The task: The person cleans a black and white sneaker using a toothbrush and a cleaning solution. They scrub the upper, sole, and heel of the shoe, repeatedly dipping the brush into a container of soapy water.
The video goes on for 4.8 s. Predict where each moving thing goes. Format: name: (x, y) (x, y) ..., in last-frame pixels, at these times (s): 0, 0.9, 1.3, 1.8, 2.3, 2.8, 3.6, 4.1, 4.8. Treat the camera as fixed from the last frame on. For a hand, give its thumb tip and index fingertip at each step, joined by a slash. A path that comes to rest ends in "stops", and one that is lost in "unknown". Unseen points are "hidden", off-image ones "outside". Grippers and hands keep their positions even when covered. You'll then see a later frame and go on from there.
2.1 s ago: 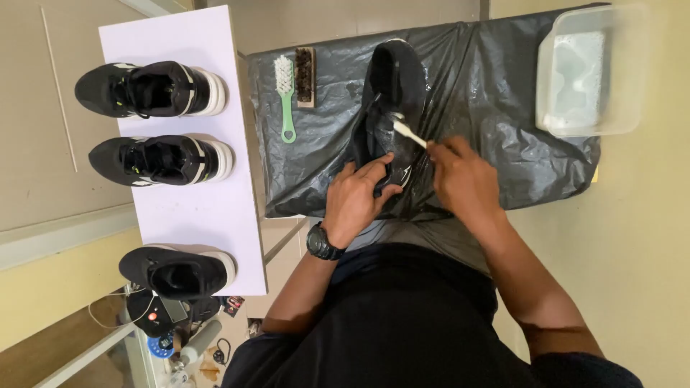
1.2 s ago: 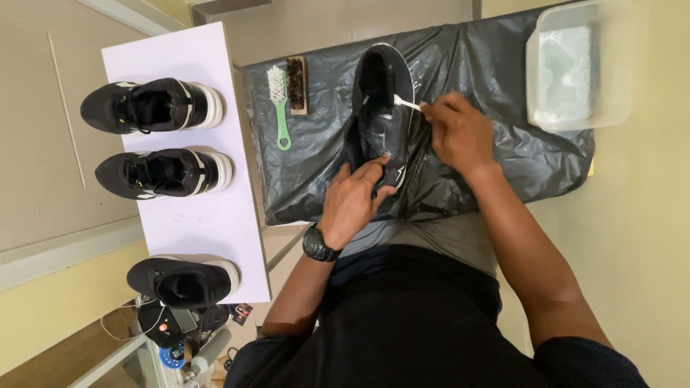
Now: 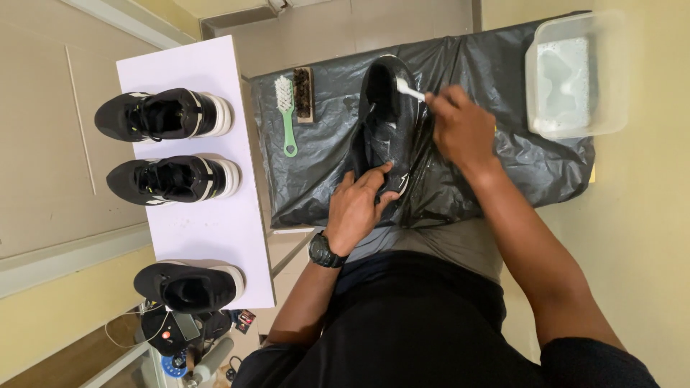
white and yellow toothbrush: (426, 98) (431, 88) (435, 90) (430, 134) (435, 126) (433, 87) (442, 107) (469, 105) (543, 148)
right hand: (437, 108)/(427, 103) (439, 93)/(432, 94) (440, 97)/(438, 97) (442, 134)/(434, 139) (440, 129)/(438, 132) (445, 86)/(432, 88) (449, 110)/(446, 115) (473, 118)/(472, 99) (551, 161)/(549, 152)

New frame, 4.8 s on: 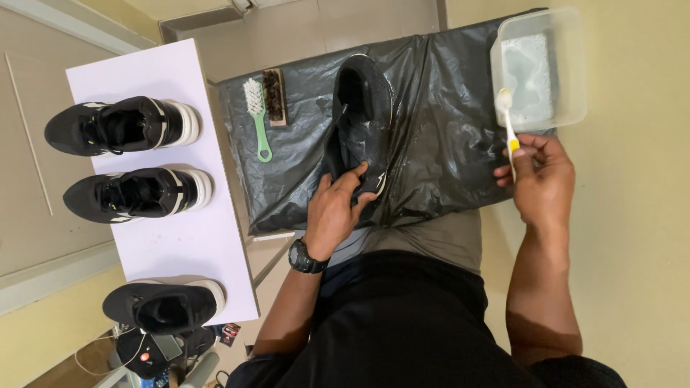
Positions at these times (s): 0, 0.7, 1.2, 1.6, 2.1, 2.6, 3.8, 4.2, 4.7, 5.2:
white and yellow toothbrush: (512, 138) (522, 135) (525, 136) (525, 133) (514, 141) (540, 132) (413, 125) (406, 186) (414, 116) (412, 98)
right hand: (520, 150)/(518, 141) (532, 147)/(524, 139) (538, 157)/(527, 140) (543, 159)/(531, 133) (529, 160)/(523, 141) (543, 154)/(550, 132) (430, 138)/(417, 129) (423, 199)/(413, 199) (429, 127)/(415, 117) (431, 109)/(416, 107)

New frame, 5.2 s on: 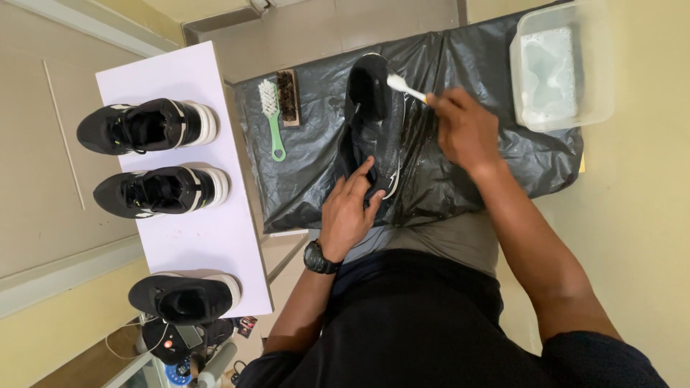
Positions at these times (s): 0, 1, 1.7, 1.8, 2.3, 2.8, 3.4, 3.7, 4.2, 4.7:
white and yellow toothbrush: (425, 98) (414, 66) (427, 126) (426, 113) (411, 92) (418, 131) (414, 61) (420, 109) (421, 129) (416, 74)
left hand: (382, 189)/(368, 192) (382, 191)/(366, 195) (386, 202)/(391, 159) (388, 198)/(391, 161) (393, 158)/(389, 160) (394, 164)/(391, 162) (396, 172)/(391, 166) (392, 167)/(391, 165) (391, 166)/(390, 163) (396, 172)/(390, 164)
right hand: (445, 109)/(429, 107) (436, 70)/(419, 65) (441, 130)/(431, 129) (441, 123)/(431, 123) (425, 102)/(410, 95) (434, 143)/(420, 134) (436, 76)/(416, 61) (435, 120)/(424, 113) (439, 144)/(424, 131) (434, 81)/(418, 75)

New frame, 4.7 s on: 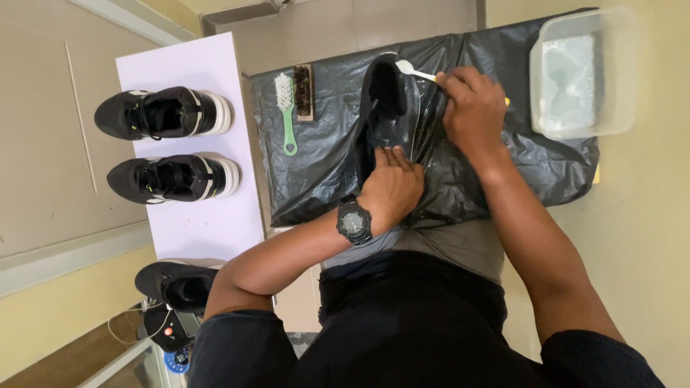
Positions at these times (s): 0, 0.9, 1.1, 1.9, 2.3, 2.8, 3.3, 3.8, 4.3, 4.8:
white and yellow toothbrush: (437, 79) (436, 91) (428, 70) (429, 69) (442, 111) (439, 92) (442, 148) (440, 158) (436, 166) (435, 188)
left hand: (410, 175)/(405, 167) (406, 172)/(405, 166) (409, 176)/(405, 167) (407, 175)/(406, 163) (405, 176)/(406, 162) (400, 185)/(406, 162) (394, 188)/(406, 163) (392, 183)/(394, 171) (391, 182)/(391, 176) (388, 193)/(385, 180)
right hand: (454, 88)/(439, 80) (445, 98)/(432, 96) (447, 80)/(429, 70) (441, 77)/(429, 70) (453, 121)/(444, 116) (449, 102)/(439, 98) (456, 162)/(443, 151) (456, 172)/(442, 162) (447, 182)/(436, 171) (446, 198)/(436, 196)

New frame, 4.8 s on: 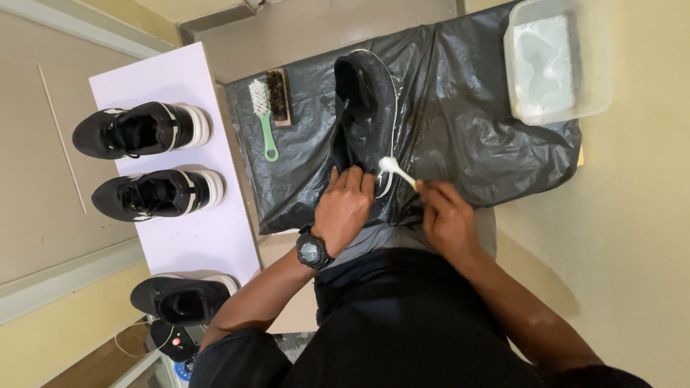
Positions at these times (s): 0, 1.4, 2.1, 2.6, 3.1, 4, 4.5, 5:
white and yellow toothbrush: (414, 183) (408, 196) (409, 189) (404, 216) (407, 197) (393, 217) (407, 205) (416, 201)
left hand: (369, 191)/(365, 179) (369, 204)/(359, 180) (369, 205)/(360, 180) (371, 203)/(359, 179) (372, 201)/(360, 177) (356, 203)/(359, 188) (355, 204)/(358, 188) (351, 212)/(366, 185)
right hand: (426, 193)/(416, 191) (413, 209)/(407, 199) (412, 201)/(411, 192) (410, 226)/(407, 220) (415, 208)/(410, 200) (401, 227)/(396, 218) (413, 215)/(411, 207) (425, 205)/(425, 208)

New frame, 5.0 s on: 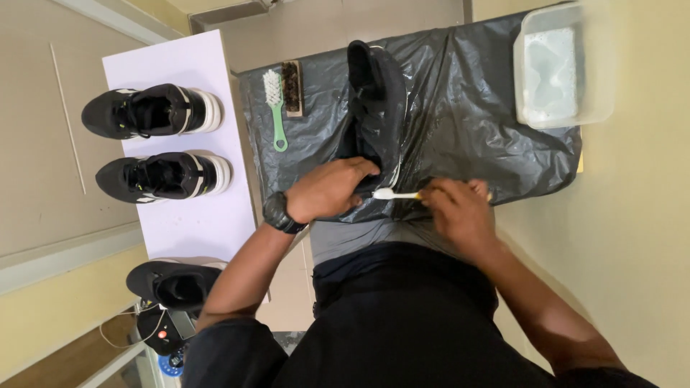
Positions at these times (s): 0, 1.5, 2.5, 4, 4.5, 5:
white and yellow toothbrush: (422, 195) (425, 176) (421, 186) stops
left hand: (359, 201)/(374, 175) (378, 179)/(400, 156) (388, 170)/(400, 147) (400, 170)/(397, 156) (390, 174)/(403, 153) (393, 178)/(394, 150)
right hand: (430, 199)/(430, 202) (432, 174)/(427, 182) (427, 185)/(424, 193) (432, 178)/(427, 190) (426, 187)/(423, 196) (426, 180)/(423, 192)

